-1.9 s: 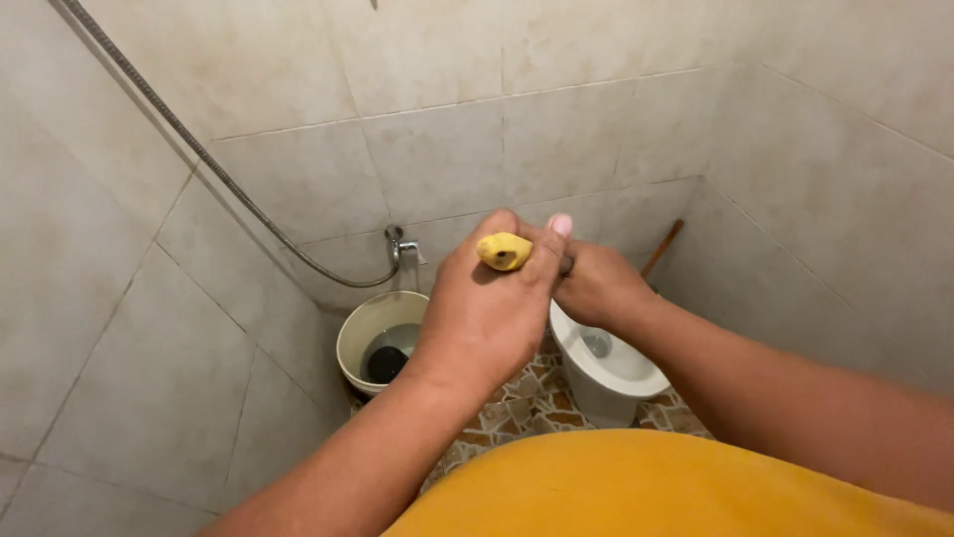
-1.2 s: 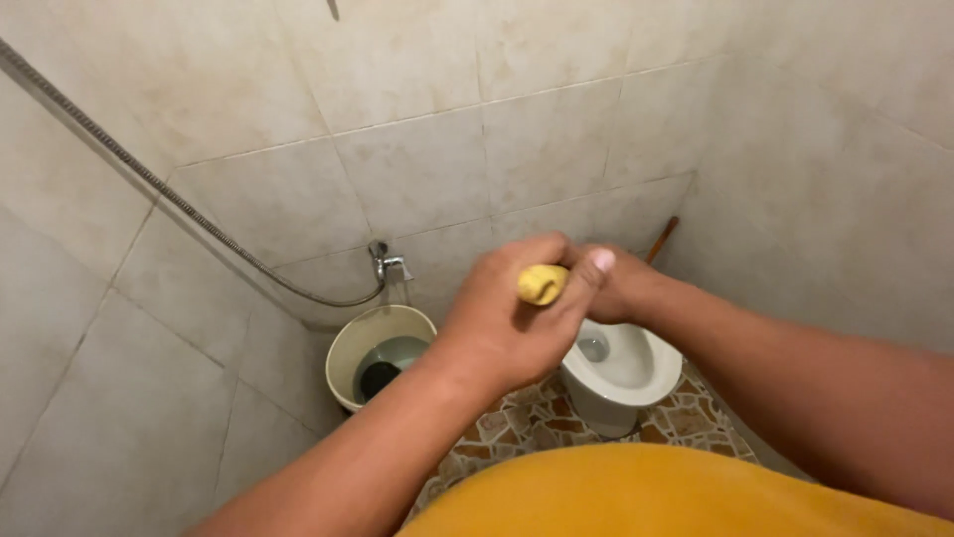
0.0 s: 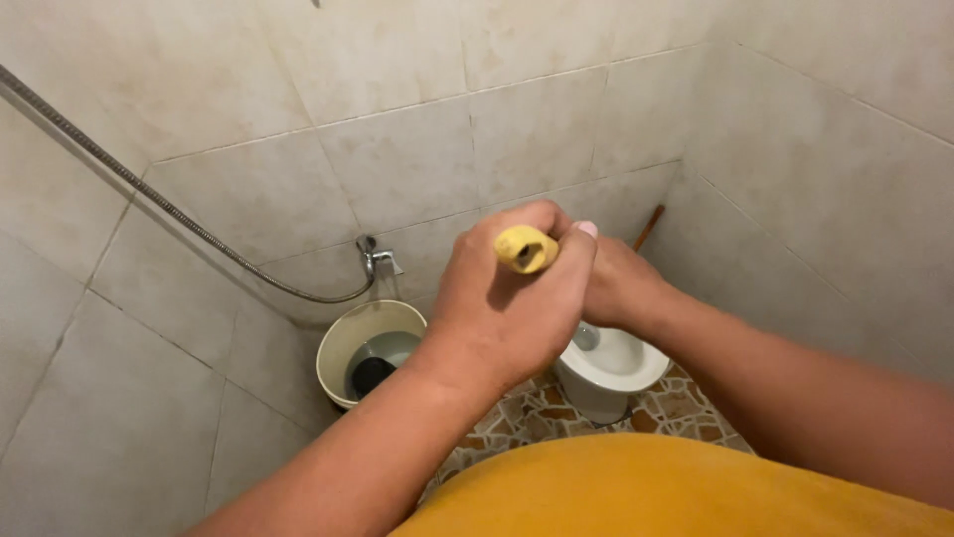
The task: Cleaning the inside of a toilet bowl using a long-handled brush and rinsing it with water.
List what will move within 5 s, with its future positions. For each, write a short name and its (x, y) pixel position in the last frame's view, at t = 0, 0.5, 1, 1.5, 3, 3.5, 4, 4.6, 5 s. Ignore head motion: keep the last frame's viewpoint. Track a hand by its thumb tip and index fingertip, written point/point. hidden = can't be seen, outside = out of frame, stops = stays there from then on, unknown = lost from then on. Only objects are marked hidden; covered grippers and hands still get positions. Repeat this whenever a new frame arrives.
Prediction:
long-handled brush with yellow grip and green head: (529, 251) (536, 267) (548, 287) (549, 296) (682, 359) (685, 322) (688, 311) (640, 252) (592, 266)
left hand: (586, 233)/(572, 258) (592, 250)/(577, 272) (603, 288)/(591, 287) (642, 302)/(594, 322) (726, 425)/(695, 393) (712, 380)/(711, 357) (720, 357)/(713, 342) (768, 147)/(702, 181) (595, 70)/(579, 151)
right hand: (521, 275)/(527, 243) (523, 294)/(526, 254) (529, 312)/(523, 275) (510, 328)/(497, 285) (617, 317)/(606, 312) (602, 324)/(596, 315) (608, 332)/(606, 297) (598, 270)/(618, 277) (572, 277)/(587, 266)

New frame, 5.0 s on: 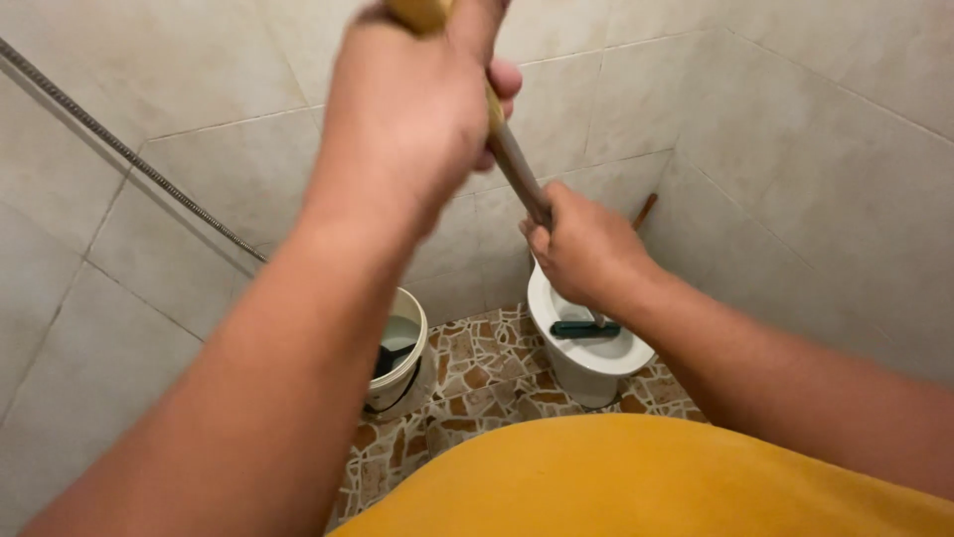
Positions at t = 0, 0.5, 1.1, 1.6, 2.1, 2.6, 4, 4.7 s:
long-handled brush with yellow grip and green head: (534, 201) (612, 173) (639, 204) (707, 120) (755, 127) (800, 134) (697, 105) (694, 112)
left hand: outside/(500, 71) (666, 15)/(645, 40) (758, 23)/(707, 21) (720, 141)/(680, 115) (603, 301)/(582, 295) (651, 219)/(637, 210) (689, 165)/(681, 168) (689, 159)/(679, 161)
right hand: (526, 224)/(543, 217) (595, 174)/(599, 183) (626, 178)/(637, 198) (667, 135)/(673, 158) (776, 74)/(764, 97) (772, 141)/(760, 154) (693, 104)/(691, 125) (678, 101)/(684, 129)

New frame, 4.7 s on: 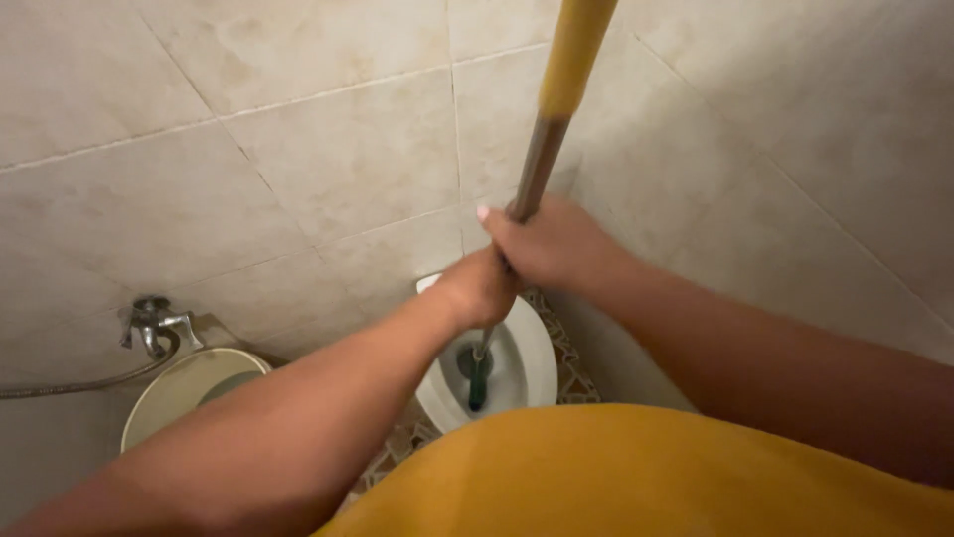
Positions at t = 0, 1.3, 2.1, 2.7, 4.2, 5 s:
long-handled brush with yellow grip and green head: (525, 209) (522, 187) (537, 221) (557, 203) (562, 193) (583, 227)
left hand: (524, 269)/(521, 255) (502, 276)/(502, 281) (531, 293)/(524, 295) (545, 266)/(553, 260) (517, 293)/(539, 281) (560, 295)/(558, 290)
right hand: (486, 217)/(504, 249) (482, 206)/(490, 237) (508, 251)/(510, 267) (535, 153)/(539, 211) (527, 225)/(522, 246) (561, 249)/(566, 267)

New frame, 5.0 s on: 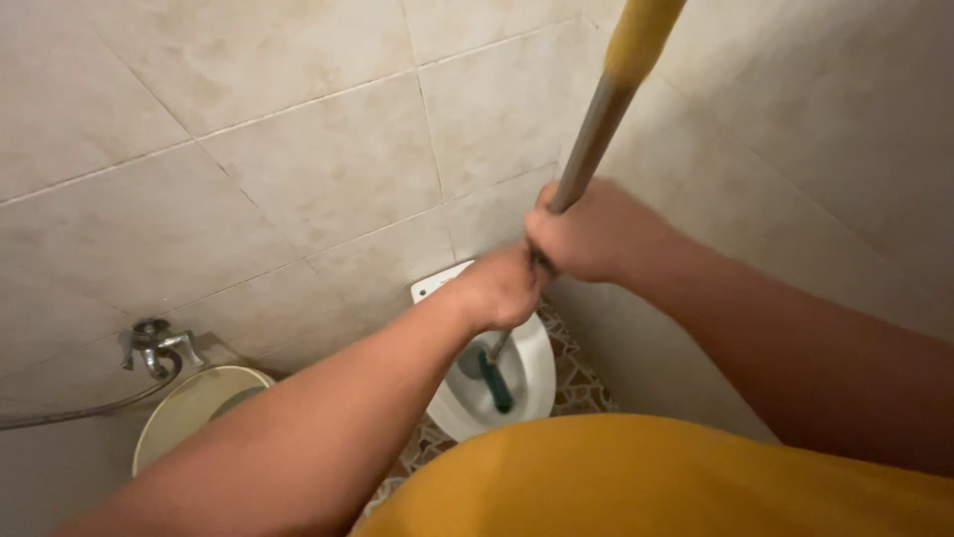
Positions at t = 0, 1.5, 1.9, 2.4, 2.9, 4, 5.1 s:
long-handled brush with yellow grip and green head: (560, 204) (560, 226) (548, 210) (425, 262) (334, 313) (210, 368) (138, 360)
left hand: (546, 271)/(545, 269) (555, 284)/(548, 258) (542, 274)/(538, 263) (476, 314)/(475, 305) (395, 334)/(404, 334) (256, 342)/(261, 350) (167, 466)/(165, 461)
right hand: (540, 222)/(547, 241) (523, 222)/(521, 250) (510, 215)/(513, 248) (424, 283)/(437, 280) (346, 335)/(366, 328) (334, 462)/(370, 413) (212, 496)/(238, 451)

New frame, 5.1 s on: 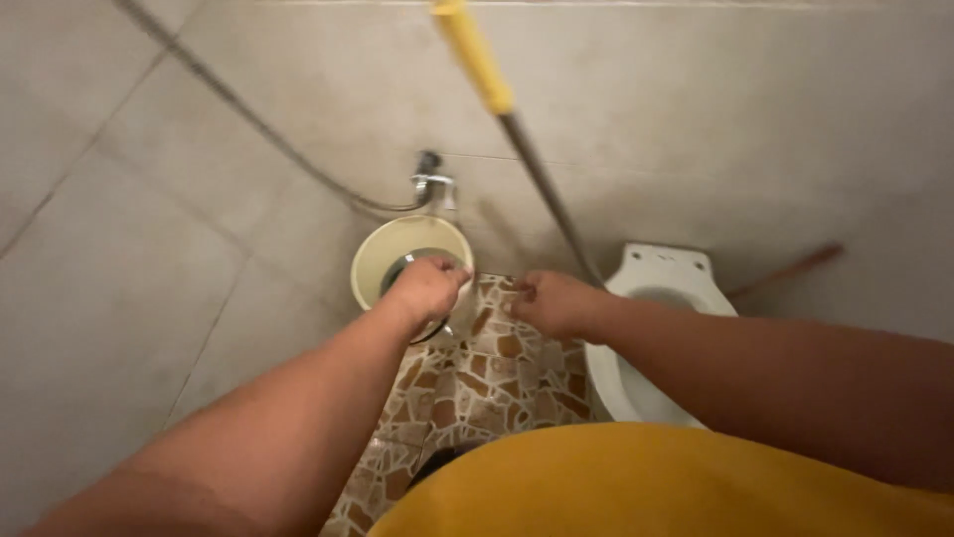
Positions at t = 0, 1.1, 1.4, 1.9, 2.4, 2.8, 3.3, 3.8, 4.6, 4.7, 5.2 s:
black plastic water dipper: (400, 277) (400, 277) (400, 277) (415, 283) (377, 289) (368, 263) (467, 271) (677, 322) (882, 383) (867, 406) (785, 332)
left hand: (468, 269)/(453, 265) (388, 325)/(397, 320) (377, 321)/(385, 325) (369, 315)/(377, 320) (363, 317)/(363, 313) (339, 304)/(346, 307) (445, 288)/(451, 290) (624, 306)/(633, 312) (727, 329)/(719, 332) (720, 343)/(713, 345) (692, 315)/(687, 325)
right hand: (506, 311)/(517, 291) (419, 315)/(424, 293) (415, 327)/(422, 311) (390, 331)/(402, 324) (380, 315)/(392, 316) (367, 285)/(393, 291) (464, 299)/(494, 325) (662, 348)/(680, 383) (849, 405)/(859, 440) (836, 435)/(854, 472) (814, 355)/(788, 406)

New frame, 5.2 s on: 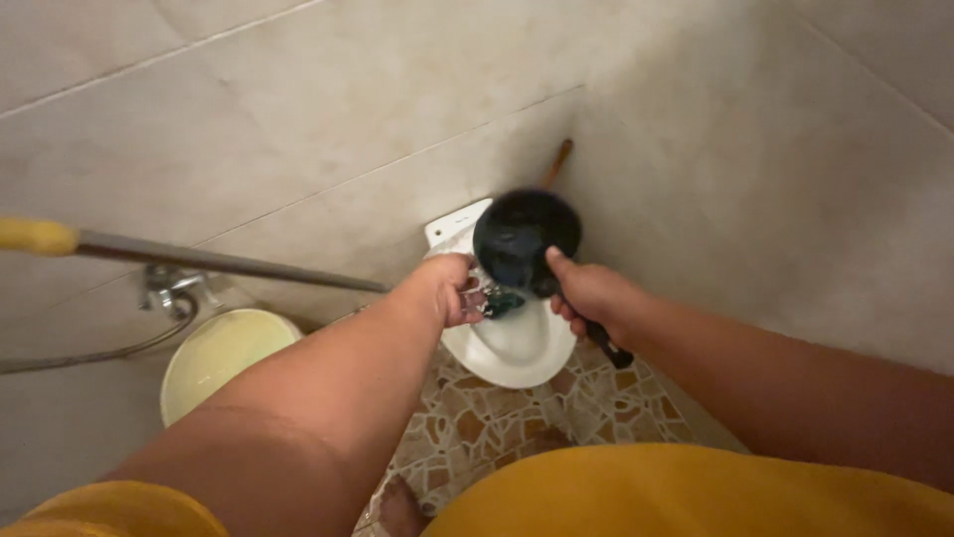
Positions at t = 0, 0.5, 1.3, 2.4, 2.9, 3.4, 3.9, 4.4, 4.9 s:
long-handled brush with yellow grip and green head: (246, 267) (246, 267) (246, 267) (465, 197) (379, 241) (255, 390) (91, 466) outside (51, 466)
black plastic water dipper: (528, 243) (512, 197) (541, 196) (555, 218) (604, 196) (372, 288) (49, 405) outside outside
left hand: (476, 259)/(483, 267) (384, 223)/(346, 242) (381, 184)/(365, 183) (485, 181)/(487, 219) (429, 234)/(443, 261) (315, 343)/(335, 352) (122, 416)/(158, 419) (51, 486)/(110, 463) (74, 433)/(152, 439)
right hand: (551, 254)/(555, 306) (526, 243)/(549, 270) (543, 223)/(560, 245) (570, 266)/(604, 282) (611, 281)/(616, 272) (415, 287)/(434, 300) (133, 363)/(152, 380) (31, 335)/(87, 324) (209, 445)/(211, 404)

